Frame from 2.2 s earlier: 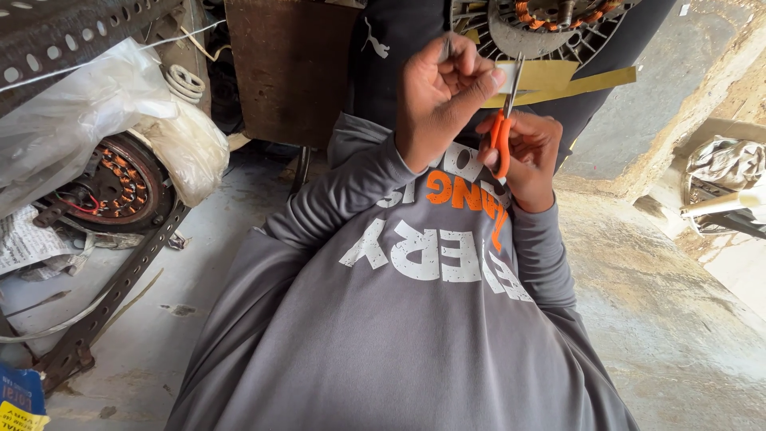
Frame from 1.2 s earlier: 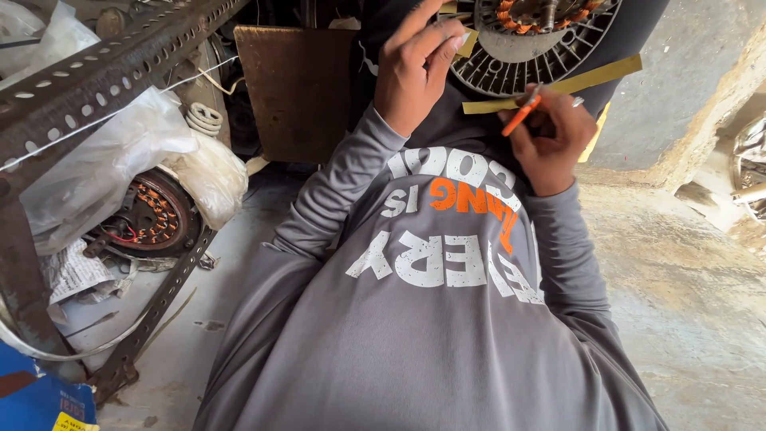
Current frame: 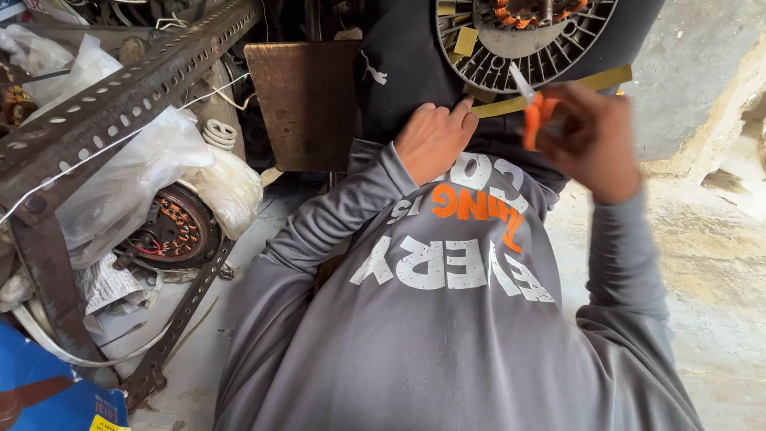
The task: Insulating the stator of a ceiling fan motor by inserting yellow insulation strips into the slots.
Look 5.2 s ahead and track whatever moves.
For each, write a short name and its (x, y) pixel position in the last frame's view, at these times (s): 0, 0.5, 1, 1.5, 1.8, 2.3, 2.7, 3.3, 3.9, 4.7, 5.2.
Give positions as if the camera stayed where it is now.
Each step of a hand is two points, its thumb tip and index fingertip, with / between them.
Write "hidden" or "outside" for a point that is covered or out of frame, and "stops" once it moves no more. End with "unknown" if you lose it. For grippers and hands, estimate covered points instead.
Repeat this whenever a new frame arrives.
orange-handled scissors: (533, 105) (477, 117) (485, 133) (489, 135) (541, 138) (509, 150) (507, 151) (502, 152) (506, 151) (508, 150) (593, 110)
long yellow insulation strip: (551, 95) (540, 93) (549, 101) (569, 104) (599, 117) (578, 96) (568, 93) (569, 93) (574, 93) (568, 94) (556, 94)
small white template square: hidden hidden (479, 99) (478, 111) (477, 119) (490, 120) (494, 123) (490, 121) (491, 120) (491, 118) (487, 96)
small yellow insulation piece: (479, 93) (480, 96) (482, 100) (483, 103) (490, 117) (495, 121) (499, 128) hidden hidden hidden (494, 95)
small yellow insulation piece: hidden hidden hidden hidden (505, 121) hidden hidden hidden hidden hidden (514, 93)
left hand: (459, 132)/(461, 120) (455, 135)/(457, 129) (465, 106)/(463, 102) (476, 103)/(471, 102) (479, 108)/(477, 104) (487, 112)/(479, 86) (494, 122)/(486, 98) (491, 119)/(482, 101) (487, 119)/(482, 100) (492, 117)/(479, 91) (482, 90)/(456, 78)
right hand: (517, 136)/(527, 108) (483, 131)/(492, 99) (489, 148)/(491, 120) (490, 146)/(499, 123) (506, 137)/(547, 104) (489, 136)/(517, 121) (494, 140)/(517, 122) (491, 131)/(509, 124) (482, 134)/(512, 123) (485, 133)/(513, 119) (555, 138)/(583, 94)

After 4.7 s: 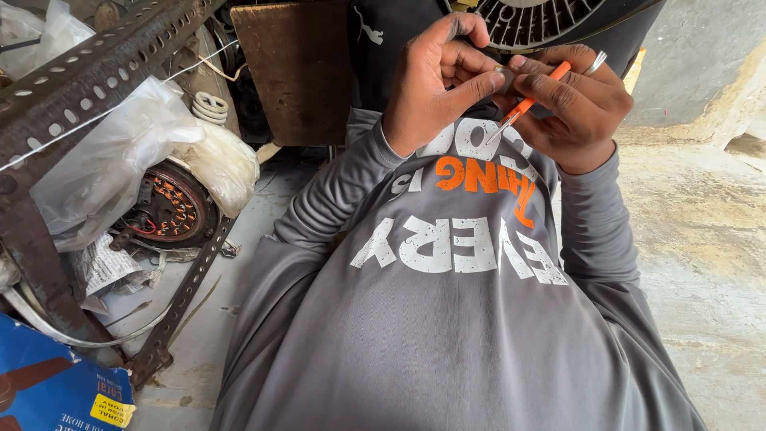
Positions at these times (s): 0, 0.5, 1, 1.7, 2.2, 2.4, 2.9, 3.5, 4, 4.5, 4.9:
orange-handled scissors: (517, 111) (615, 63) (519, 102) (503, 100) (500, 100) (501, 99) (502, 84) (536, 25) (559, 28) (573, 33) (575, 35)
small white template square: (499, 75) (495, 49) (492, 40) (492, 46) (488, 43) (490, 43) (489, 33) outside (494, 42) (507, 59) (513, 58)
small yellow insulation piece: hidden (502, 48) (501, 36) (498, 42) (495, 39) (497, 40) (495, 29) outside outside stops
small yellow insulation piece: hidden (525, 45) (524, 32) (523, 38) (518, 34) (520, 35) (515, 5) (518, 2) (516, 32) (521, 51) (523, 51)
left hand: (500, 75)/(485, 44) (489, 42)/(460, 29) (486, 37)/(453, 30) (486, 44)/(453, 38) (483, 40)/(450, 35) (485, 42)/(453, 36) (484, 26)/(454, 27) outside (489, 37)/(480, 27) (506, 56)/(496, 31) (510, 58)/(494, 17)
right hand: (492, 93)/(524, 75) (571, 97)/(604, 44) (503, 144)/(481, 113) (482, 140)/(473, 104) (479, 135)/(477, 113) (477, 134)/(477, 113) (484, 114)/(482, 106) (528, 18)/outside (525, 31)/(552, 5) (524, 60)/(545, 37) (529, 60)/(549, 42)

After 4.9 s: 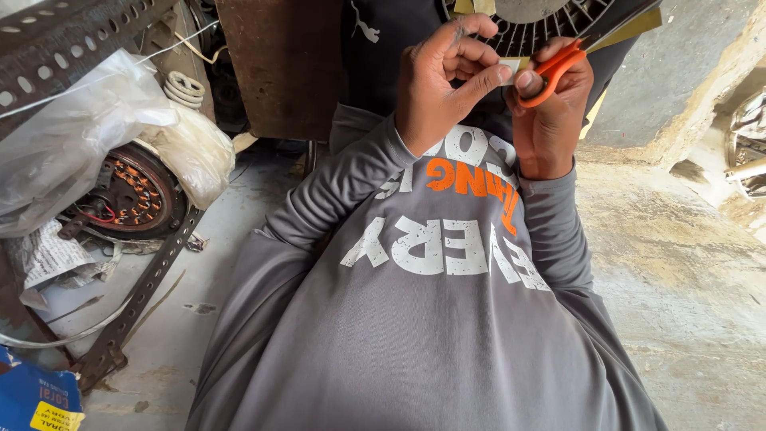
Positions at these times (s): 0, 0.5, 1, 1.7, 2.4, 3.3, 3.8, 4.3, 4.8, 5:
orange-handled scissors: (567, 55) (560, 56) (562, 56) (562, 57) (577, 67) (505, 114) (502, 110) (536, 144) (551, 145) (555, 146)
small white template square: (509, 71) (502, 71) (505, 68) (502, 66) (503, 65) (499, 57) (499, 65) (501, 107) (507, 118) (508, 119)
small yellow insulation piece: (521, 65) (512, 65) (512, 63) (512, 62) (516, 63) (506, 53) (500, 57) (506, 103) (515, 112) (517, 113)
left hand: (506, 70)/(495, 28) (502, 66)/(490, 32) (504, 65)/(489, 30) (502, 64)/(484, 41) (502, 65)/(484, 39) (494, 56)/(464, 49) (494, 62)/(461, 53) (501, 101)/(483, 26) (510, 115)/(500, 38) (511, 118)/(503, 42)
right hand: (523, 74)/(542, 59) (515, 74)/(534, 62) (511, 77)/(534, 60) (509, 74)/(536, 60) (521, 84)/(559, 57) (484, 147)/(482, 114) (480, 142)/(483, 117) (538, 172)/(520, 134) (553, 179)/(528, 138) (560, 181)/(533, 137)

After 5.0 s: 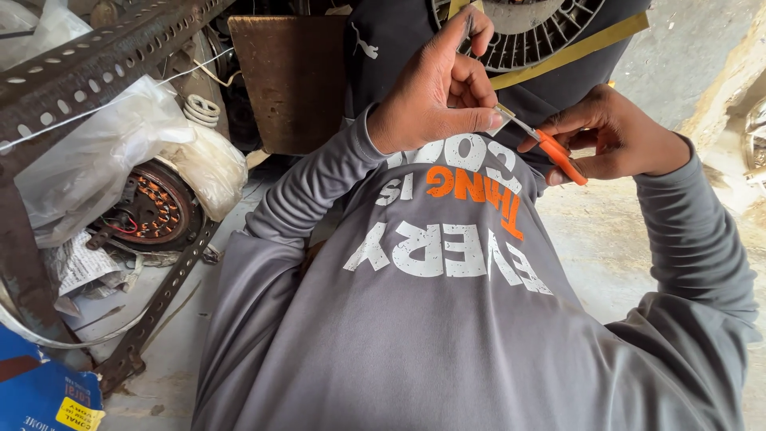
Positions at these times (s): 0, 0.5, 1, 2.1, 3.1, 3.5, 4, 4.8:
orange-handled scissors: (546, 144) (546, 140) (544, 135) (605, 25) (609, 14) stops
small white template square: (498, 120) (500, 117) (499, 120) (475, 20) outside stops
small yellow insulation piece: (503, 113) (501, 111) hidden hidden hidden (502, 129) (514, 127) (511, 129)
left hand: (500, 119)/(487, 47) (501, 116)/(487, 50) (501, 121)/(489, 53) (472, 27)/(480, 13) (444, 67)/(443, 56) (495, 121)/(488, 125) (516, 126)/(508, 125) (512, 132)/(499, 130)
right hand: (556, 179)/(526, 137) (556, 173)/(525, 134) (566, 162)/(530, 131) (601, 43)/(629, 34) (490, 85)/(481, 69) (520, 138)/(519, 131) (518, 124)/(522, 119) (519, 128)/(523, 124)

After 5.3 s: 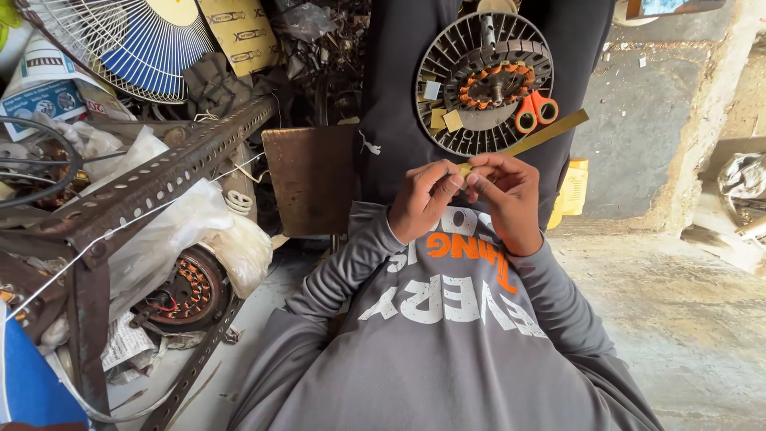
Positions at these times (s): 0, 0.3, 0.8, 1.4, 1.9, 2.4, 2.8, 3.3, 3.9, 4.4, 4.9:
small yellow insulation piece: (464, 171) (465, 168) (465, 170) (464, 175) (462, 175) (465, 173) (461, 171) (463, 164) (470, 172) (509, 58) (506, 53)
left hand: (462, 176)/(458, 179) (460, 173)/(456, 172) (455, 175)/(456, 180) (459, 177)/(456, 176) (455, 178)/(455, 179) (457, 175)/(457, 173) (453, 172)/(455, 163) (457, 170)/(452, 152) (463, 166)/(464, 161) (470, 78)/(466, 43) (469, 79)/(463, 44)
right hand: (470, 180)/(472, 165) (471, 178)/(471, 171) (469, 183)/(474, 167) (468, 181)/(471, 173) (467, 183)/(471, 174) (470, 176)/(475, 162) (469, 179)/(474, 172) (471, 175)/(476, 155) (466, 186)/(476, 162) (513, 56)/(526, 54) (507, 54)/(520, 57)

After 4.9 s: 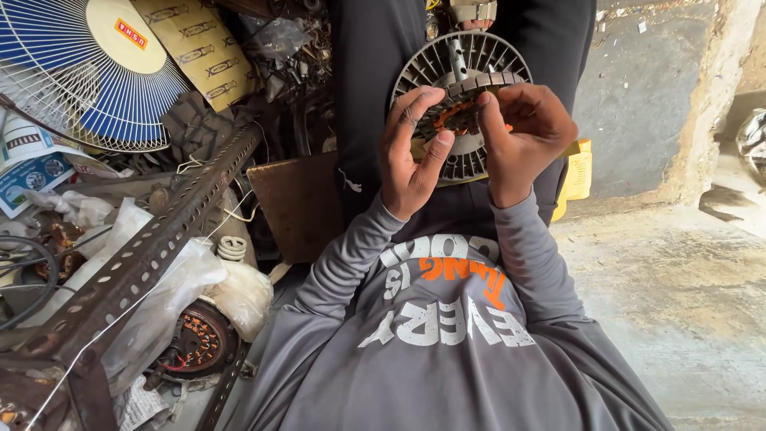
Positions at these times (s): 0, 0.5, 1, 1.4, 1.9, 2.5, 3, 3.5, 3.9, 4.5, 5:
orange-handled scissors: (521, 131) (521, 131) (521, 131) (521, 131) (521, 131) (515, 131) (496, 238) (486, 245) (488, 245) (509, 202) (520, 153)
small yellow insulation piece: (486, 92) (485, 83) (487, 90) (463, 203) (469, 220) (452, 210) (464, 213) (463, 222) (464, 220) (455, 214) (461, 232)
left hand: (448, 130)/(438, 93) (461, 138)/(448, 98) (461, 147)/(450, 112) (456, 207)/(452, 192) (458, 221)/(463, 227) (449, 214)/(452, 207) (459, 219)/(459, 215) (459, 229)/(460, 223) (461, 229)/(460, 221) (457, 223)/(450, 207) (453, 236)/(451, 238)
right hand: (487, 93)/(501, 95) (489, 85)/(498, 86) (490, 91)/(506, 90) (474, 203)/(480, 188) (478, 230)/(482, 231) (515, 140)/(522, 117) (503, 263)/(498, 218) (487, 273)/(473, 231) (493, 271)/(479, 230) (499, 224)/(496, 197) (502, 188)/(507, 170)

